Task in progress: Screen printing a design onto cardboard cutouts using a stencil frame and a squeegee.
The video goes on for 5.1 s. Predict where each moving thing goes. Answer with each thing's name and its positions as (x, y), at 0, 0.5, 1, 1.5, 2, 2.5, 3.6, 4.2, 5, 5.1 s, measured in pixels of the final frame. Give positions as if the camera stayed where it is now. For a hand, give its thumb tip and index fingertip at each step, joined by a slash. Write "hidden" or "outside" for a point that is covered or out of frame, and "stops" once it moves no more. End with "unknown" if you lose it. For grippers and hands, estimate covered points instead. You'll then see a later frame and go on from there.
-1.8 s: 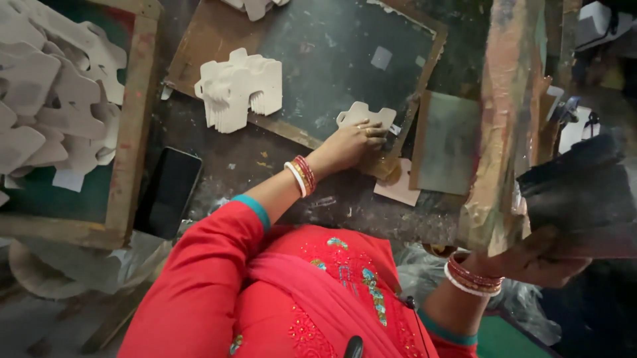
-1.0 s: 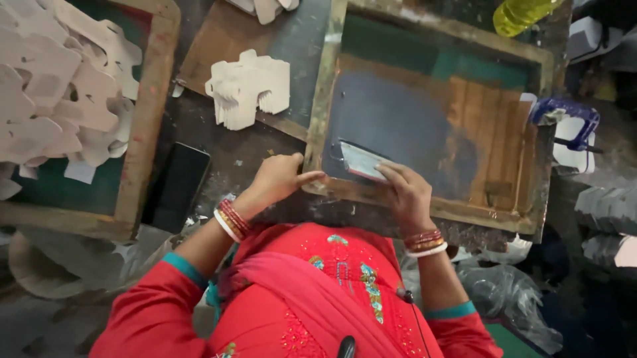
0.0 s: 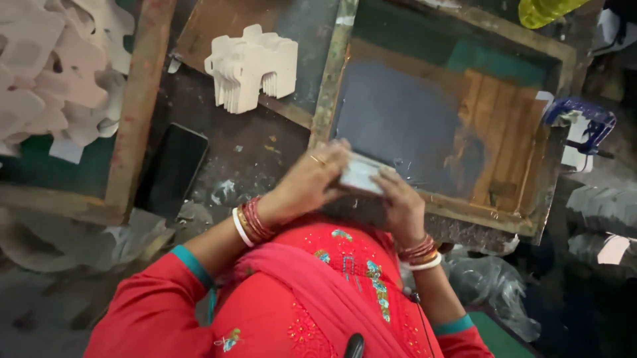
wooden screen printing frame: (443, 114) (475, 104) (538, 106) (541, 102) (532, 126) (518, 128) (441, 100) (449, 111) (452, 121) (451, 122)
flat squeegee: (362, 173) (463, 182) (594, 207) (587, 210) (597, 198) (586, 192) (402, 91) (371, 138) (447, 165) (448, 162)
white cardboard cutout: hidden (374, 114) (363, 77) hidden hidden hidden hidden hidden hidden hidden
white cardboard cutout: hidden hidden hidden (294, 98) (386, 102) (378, 113) hidden hidden hidden hidden
left hand: (341, 188)/(347, 163) (353, 131)/(361, 104) (351, 59)/(343, 52) (310, 121)/(312, 113) (382, 138)/(397, 128) (374, 145)/(393, 137) (331, 187)/(309, 166) (331, 186)/(308, 166) (333, 190)/(308, 168) (332, 191)/(304, 169)
right hand: (389, 194)/(379, 175) (479, 198)/(483, 188) (555, 238)/(603, 237) (558, 237)/(579, 239) (567, 227)/(598, 226) (559, 222)/(582, 217) (403, 112)/(412, 101) (397, 149)/(383, 134) (465, 164)/(450, 164) (472, 169)/(455, 161)

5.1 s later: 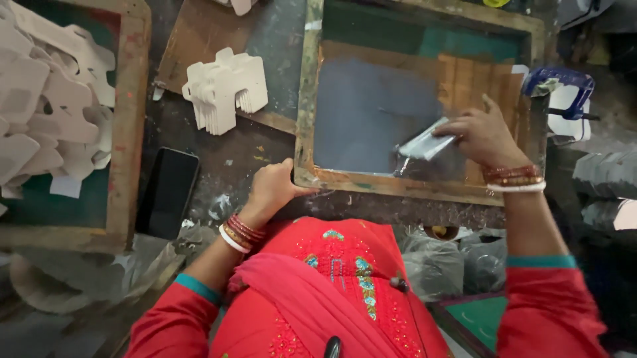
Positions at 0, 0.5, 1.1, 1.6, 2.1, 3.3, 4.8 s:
wooden screen printing frame: (420, 99) (422, 91) (422, 91) (429, 97) (483, 66) (425, 106) (425, 106)
flat squeegee: (428, 140) (364, 79) (351, 163) (390, 149) (547, 137) (457, 146) (468, 149)
white cardboard cutout: hidden hidden hidden hidden (354, 100) outside outside
left hand: (317, 188)/(288, 171) (347, 80)/(349, 77) (332, 169)/(337, 157) (302, 135)/(304, 129) (343, 91)/(339, 84) (386, 58)/(367, 58) (426, 91)/(455, 92)
right hand: (452, 143)/(435, 138) (381, 93)/(366, 74) (358, 180)/(349, 164) (400, 172)/(402, 159) (528, 170)/(556, 163) (453, 169)/(456, 171) (462, 166)/(464, 169)

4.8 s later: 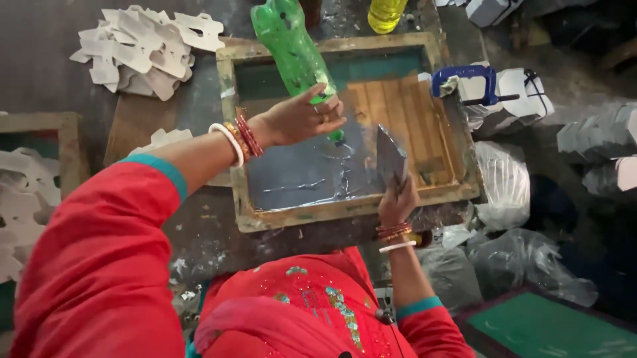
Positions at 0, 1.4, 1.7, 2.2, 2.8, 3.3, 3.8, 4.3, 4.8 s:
wooden screen printing frame: (346, 131) (346, 131) (346, 131) (346, 131) (354, 127) (348, 121) (344, 124) (337, 122) (345, 124)
flat squeegee: (392, 159) (399, 162) (395, 162) (397, 164) (315, 157) (282, 137) (322, 187) (367, 157) (336, 143)
green plastic bottle: (297, 58) (308, 79) outside (364, 12) stops
left hand: (319, 123)/(343, 117) (315, 92)/(325, 36) outside (352, 19)/(341, 8) (266, 235)/(245, 224) (261, 231)/(241, 230) (258, 233)/(239, 231) (256, 233)/(245, 228) (265, 231)/(252, 225)
right hand: (393, 176)/(398, 178) (401, 178)/(404, 177) (398, 181)/(401, 182) (400, 185)/(403, 186) (333, 169)/(326, 155) (303, 143)/(287, 133) (347, 187)/(327, 185) (374, 169)/(377, 152) (344, 156)/(352, 139)

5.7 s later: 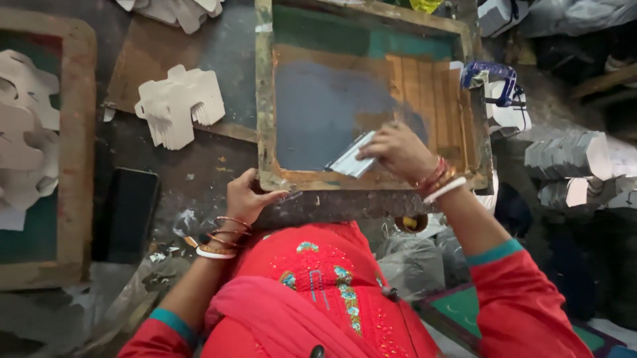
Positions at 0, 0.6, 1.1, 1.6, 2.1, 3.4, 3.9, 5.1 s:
wooden screen printing frame: (368, 97) (371, 98) (372, 101) (374, 91) (372, 95) (372, 97) (381, 86) (511, 95)
flat squeegee: (355, 155) (406, 139) (367, 115) (328, 104) (330, 148) (336, 105) (390, 154) hidden
left hand: (285, 191)/(269, 182) (283, 191)/(271, 181) (283, 192)/(267, 186) (286, 189)/(265, 185) (285, 187)/(268, 179) (283, 190)/(262, 184) (307, 193)/(294, 167) (228, 105)/(225, 102)
right hand: (378, 157)/(362, 151) (415, 153)/(419, 135) (379, 130)/(378, 117) (349, 112)/(340, 99) (353, 151)/(332, 144) (359, 117)/(344, 104) (394, 158)/(399, 150) (554, 177)/(572, 154)

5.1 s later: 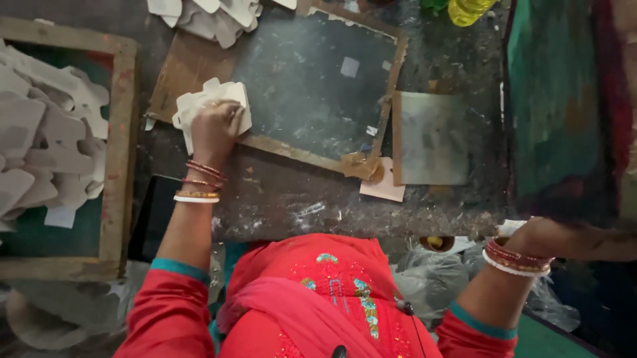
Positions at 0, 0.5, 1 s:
wooden screen printing frame: (572, 109) (590, 120) (577, 120)
white cardboard cutout: (219, 101) (345, 117) (352, 126)
left hand: (247, 112)/(245, 108) (329, 92)/(333, 95) (336, 101)/(333, 100)

